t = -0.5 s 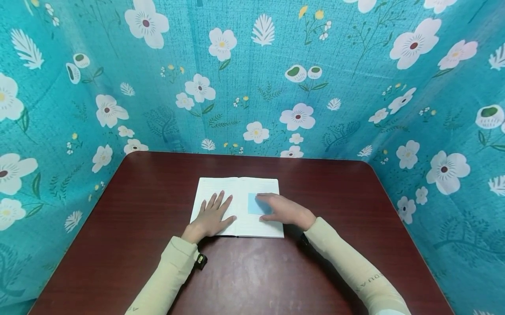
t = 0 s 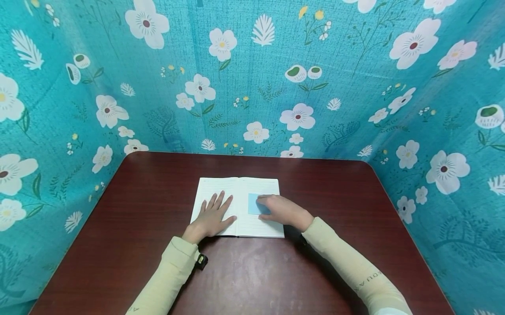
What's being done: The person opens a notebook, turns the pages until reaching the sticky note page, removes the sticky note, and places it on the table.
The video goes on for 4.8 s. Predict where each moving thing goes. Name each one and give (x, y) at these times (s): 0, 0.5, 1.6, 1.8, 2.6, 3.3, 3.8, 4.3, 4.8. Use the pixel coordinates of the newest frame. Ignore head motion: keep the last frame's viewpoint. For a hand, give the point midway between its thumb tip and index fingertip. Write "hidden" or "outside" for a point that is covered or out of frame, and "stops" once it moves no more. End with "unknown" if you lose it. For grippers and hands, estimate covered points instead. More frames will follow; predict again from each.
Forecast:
light blue sticky note: (258, 204) (258, 204) (258, 196) (257, 195) (258, 190) (264, 183) (278, 180) (295, 177) (299, 190)
right hand: (261, 211) (262, 209) (263, 196) (264, 195) (263, 185) (269, 177) (285, 174) (303, 175) (306, 193)

